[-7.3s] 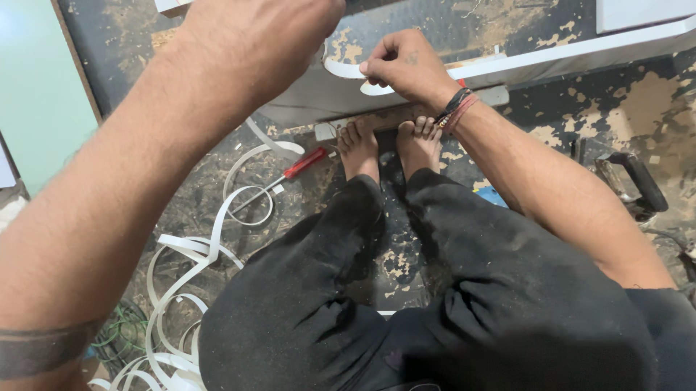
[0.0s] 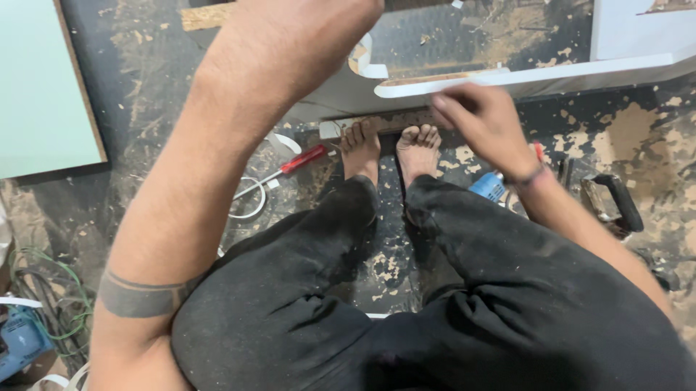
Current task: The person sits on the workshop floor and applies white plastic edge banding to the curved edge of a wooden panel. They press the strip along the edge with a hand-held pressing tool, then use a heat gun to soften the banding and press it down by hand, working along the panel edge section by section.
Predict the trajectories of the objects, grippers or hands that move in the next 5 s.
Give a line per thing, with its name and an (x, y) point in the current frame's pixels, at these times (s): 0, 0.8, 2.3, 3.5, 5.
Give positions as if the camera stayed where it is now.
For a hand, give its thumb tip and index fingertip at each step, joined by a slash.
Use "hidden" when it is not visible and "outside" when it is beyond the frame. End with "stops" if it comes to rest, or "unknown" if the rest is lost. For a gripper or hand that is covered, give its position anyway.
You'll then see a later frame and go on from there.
white curved wooden panel: (500, 85) (497, 85) (525, 72) (526, 75) (522, 78)
white edge banding strip: (368, 65) (370, 70) (397, 52) (407, 62) (400, 55)
left hand: (336, 15)/(337, 11) (351, 31)/(348, 25) (385, 25)/(391, 10) (394, 33)/(401, 15) (380, 37)/(394, 15)
right hand: (441, 105)/(438, 105) (382, 74)/(380, 64) (397, 51)/(387, 55) (410, 52)/(408, 69) (383, 121)/(399, 63)

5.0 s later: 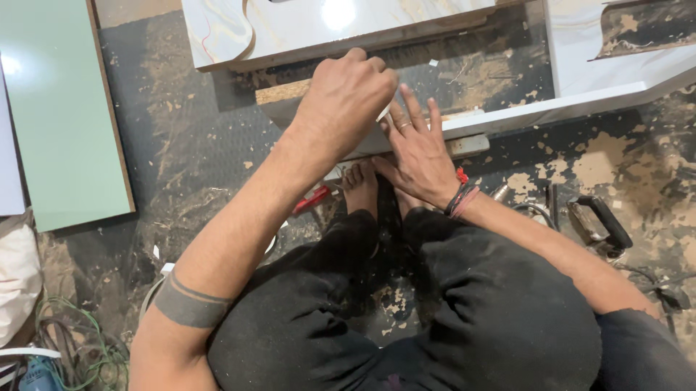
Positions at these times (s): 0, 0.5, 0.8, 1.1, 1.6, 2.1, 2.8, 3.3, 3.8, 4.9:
white curved wooden panel: (484, 123) (507, 125) (500, 127) (502, 128) (534, 101) (472, 103) (493, 108) (498, 109) (487, 93) (468, 88)
white edge banding strip: (384, 113) (383, 116) (381, 118) (379, 106) (375, 80) (352, 63) (394, 49) (396, 62) (345, 71) (336, 130)
left hand: (367, 101)/(377, 85) (366, 95)/(374, 87) (366, 90)/(374, 84) (363, 91)/(369, 52) (359, 88)/(364, 45) (346, 80)/(333, 67) (394, 61)/(379, 45) (378, 84)/(374, 56) (327, 97)/(321, 74) (338, 138)/(338, 122)
right hand: (378, 163)/(387, 118) (404, 122)/(407, 81) (595, 40)/outside (379, 154)/(374, 140) (394, 152)/(396, 150) (390, 141)/(400, 142) (510, 137)/(503, 122) (550, 89)/(530, 105) (635, 49)/(631, 48) (598, 2)/outside

